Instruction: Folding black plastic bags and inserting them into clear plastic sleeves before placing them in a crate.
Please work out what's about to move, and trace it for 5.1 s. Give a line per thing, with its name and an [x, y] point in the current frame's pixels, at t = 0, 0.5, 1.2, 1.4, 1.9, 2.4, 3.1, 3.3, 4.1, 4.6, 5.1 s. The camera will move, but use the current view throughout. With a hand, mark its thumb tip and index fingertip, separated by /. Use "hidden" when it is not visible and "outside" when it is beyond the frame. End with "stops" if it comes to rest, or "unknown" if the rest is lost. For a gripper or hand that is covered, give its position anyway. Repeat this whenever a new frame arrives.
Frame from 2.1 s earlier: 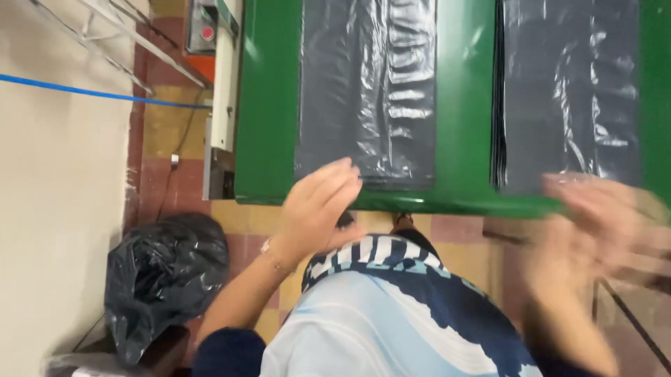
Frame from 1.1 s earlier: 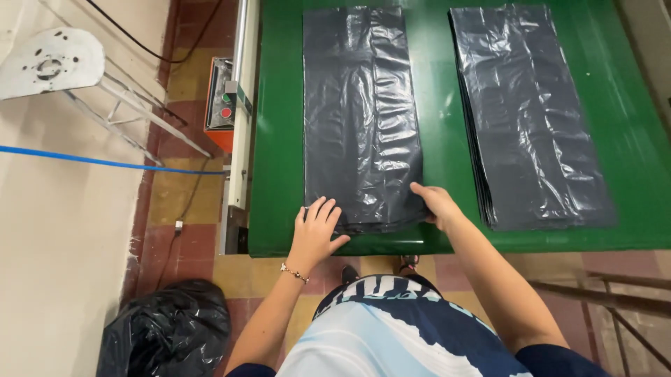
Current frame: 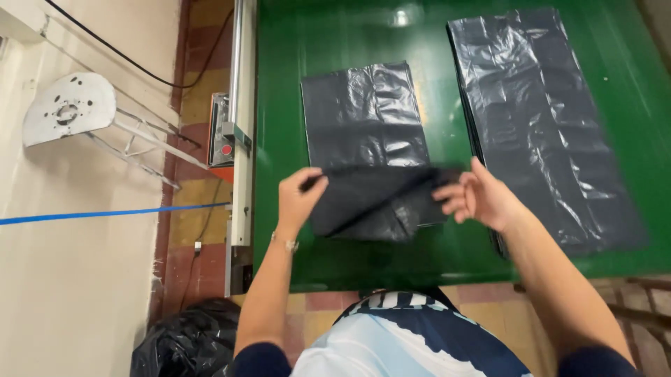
black plastic bag stack: [369, 157] [365, 143] [365, 145] [366, 147] [364, 168] [373, 173] [368, 186] [369, 183] [410, 205] [405, 209] [395, 209]
black plastic bag stack: [540, 131] [540, 131] [540, 131] [540, 131] [540, 131] [540, 131] [540, 131] [540, 131] [540, 131] [540, 131] [522, 132]
left hand: [326, 180]/[323, 174] [321, 188]/[312, 188] [383, 190]/[372, 165] [379, 185]/[370, 165] [268, 155]/[299, 152] [374, 170]/[367, 144] [368, 205]/[351, 165] [345, 243]/[333, 193] [370, 192]/[365, 188] [378, 199]/[370, 181] [518, 265]/[515, 237]
right hand: [477, 159]/[458, 185] [417, 156]/[415, 146] [397, 86]/[403, 67] [388, 93]/[398, 75] [416, 164]/[415, 155] [423, 196]/[421, 188] [358, 180]/[369, 145] [394, 164]/[411, 133] [432, 217]/[423, 221] [563, 230]/[565, 224] [583, 220]/[604, 220]

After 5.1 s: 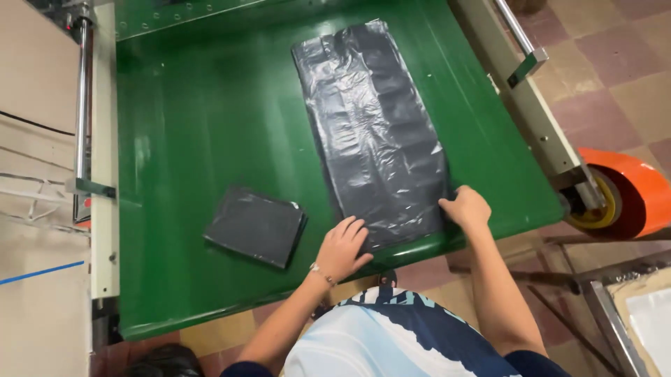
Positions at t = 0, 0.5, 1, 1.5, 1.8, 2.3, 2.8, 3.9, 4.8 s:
black plastic bag stack: [372, 131] [375, 131] [374, 132] [393, 149] [379, 140] [367, 141] [375, 137] [371, 138] [371, 155]
left hand: [372, 257]/[366, 231] [386, 241]/[367, 221] [398, 250]/[373, 222] [376, 253]/[379, 245] [342, 144]/[336, 140] [325, 140]/[323, 137] [324, 138]/[325, 137] [386, 197]/[363, 160] [383, 198]/[365, 180]
right hand: [439, 201]/[458, 197] [442, 182]/[464, 169] [436, 190]/[439, 183] [490, 195]/[478, 200] [466, 101]/[435, 129] [388, 92]/[413, 69] [376, 59]/[390, 52] [389, 91]/[409, 79] [368, 131]/[363, 105]

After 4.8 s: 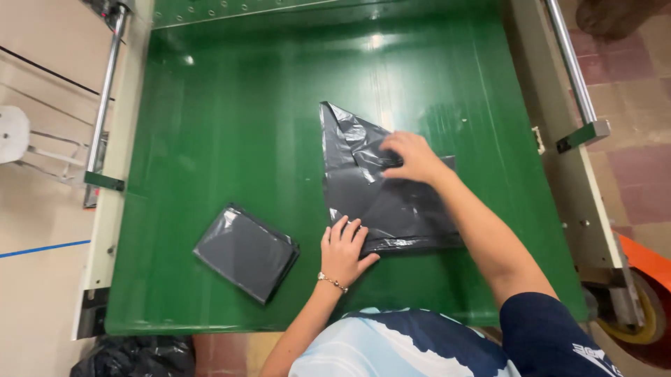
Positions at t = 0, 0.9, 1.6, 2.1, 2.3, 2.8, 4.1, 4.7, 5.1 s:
black plastic bag stack: [246, 252] [246, 252] [246, 252] [246, 252] [246, 252] [246, 252] [257, 246] [264, 240] [267, 248]
black plastic bag stack: [383, 194] [395, 202] [399, 207] [401, 206] [404, 225] [433, 228] [240, 249] [251, 242] [256, 249]
left hand: [380, 255]/[366, 230] [378, 257]/[356, 241] [394, 207]/[383, 179] [367, 256]/[363, 255] [405, 296]/[397, 284] [404, 206]/[399, 205] [203, 233]/[205, 229] [221, 223]/[209, 222] [241, 220]/[229, 211]
right hand: [380, 177]/[381, 147] [460, 221]/[454, 220] [372, 201]/[384, 173] [387, 268]/[385, 221] [392, 284]/[389, 256] [463, 256]/[455, 252] [239, 258]/[237, 239] [265, 239]/[272, 226] [251, 245]/[267, 220]

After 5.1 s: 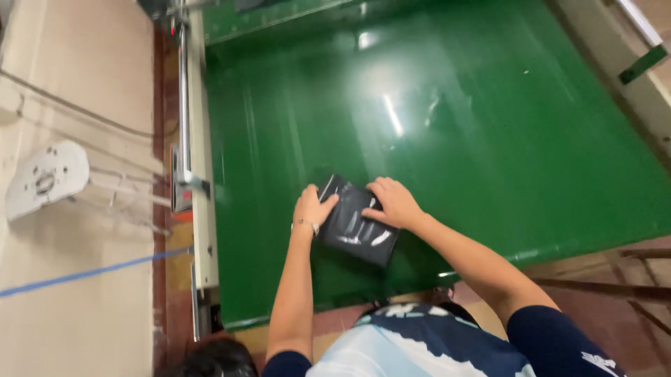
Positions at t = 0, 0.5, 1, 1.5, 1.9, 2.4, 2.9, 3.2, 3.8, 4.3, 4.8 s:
black plastic bag stack: [358, 225] [463, 250] outside outside outside outside outside outside [550, 196] [491, 255] [452, 255]
black plastic bag stack: [359, 221] [472, 257] outside outside outside outside outside outside [556, 196] [495, 254] [456, 253]
clear plastic sleeve: hidden outside outside outside outside outside outside outside [433, 164] [428, 160] [434, 162]
left hand: [338, 196]/[319, 193] [464, 234]/[462, 212] outside outside outside outside outside outside [438, 209]/[438, 203] [447, 199]/[441, 199] [456, 201]/[454, 195]
right hand: [360, 213]/[368, 189] [483, 260]/[491, 242] outside outside outside outside outside outside [568, 202]/[572, 197] [509, 264]/[511, 255] [468, 253]/[464, 245]

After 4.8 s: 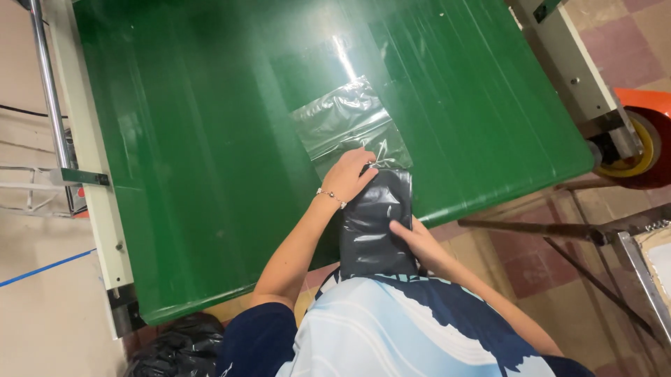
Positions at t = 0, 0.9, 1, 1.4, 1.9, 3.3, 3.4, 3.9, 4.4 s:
black plastic bag stack: [377, 223] [374, 215] [373, 215] [371, 216] [376, 196] [387, 200] [393, 198] [386, 124] [382, 156]
black plastic bag stack: [377, 223] [374, 215] [373, 215] [371, 216] [376, 196] [387, 200] [393, 198] [386, 124] [382, 156]
clear plastic sleeve: [349, 131] [342, 127] [343, 128] [343, 128] [348, 137] [376, 181] [382, 186] [386, 126] [379, 159]
left hand: [375, 170]/[374, 163] [387, 155]/[386, 155] [389, 153]/[387, 155] [400, 154]/[394, 159] [332, 185]/[320, 191] [354, 241]/[356, 234] [352, 228]/[352, 222] [343, 178]/[345, 171] [356, 221]/[361, 215]
right hand: [386, 223]/[387, 213] [382, 214]/[385, 196] [383, 212]/[385, 195] [381, 210]/[389, 204] [416, 165]/[420, 164] [433, 210]/[432, 199] [436, 198]/[435, 187] [451, 133]/[457, 118] [429, 189]/[436, 194]

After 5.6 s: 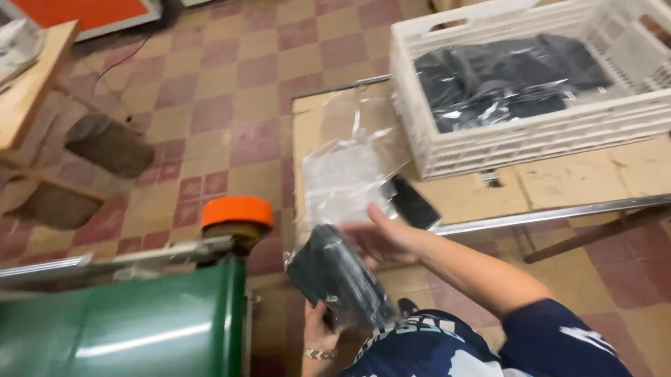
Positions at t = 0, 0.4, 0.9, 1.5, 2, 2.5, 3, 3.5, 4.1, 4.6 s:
black plastic bag stack: [338, 278] [410, 217] [519, 29] [585, 4] [576, 54] [547, 20] hidden hidden hidden hidden
black plastic bag stack: [338, 278] [410, 217] [519, 29] [585, 4] [576, 54] [547, 20] hidden hidden hidden hidden
clear plastic sleeve: [338, 278] [410, 217] [515, 29] [580, 4] [576, 54] [547, 20] hidden hidden hidden hidden
left hand: [326, 300]/[319, 289] [384, 237]/[367, 224] [383, 199]/[377, 190] [352, 243]/[352, 242] [345, 258]/[350, 259] [361, 239]/[361, 239] [377, 214]/[372, 209] [353, 203]/[345, 194] [351, 184]/[347, 167] [354, 185]/[354, 175]
right hand: [371, 205]/[326, 240] [456, 199]/[446, 175] [571, 29]/outside [633, 2]/outside [606, 71]/[592, 63] outside [356, 156]/[355, 141] [363, 171]/[358, 166] [375, 172]/[367, 161] [368, 171]/[366, 160]

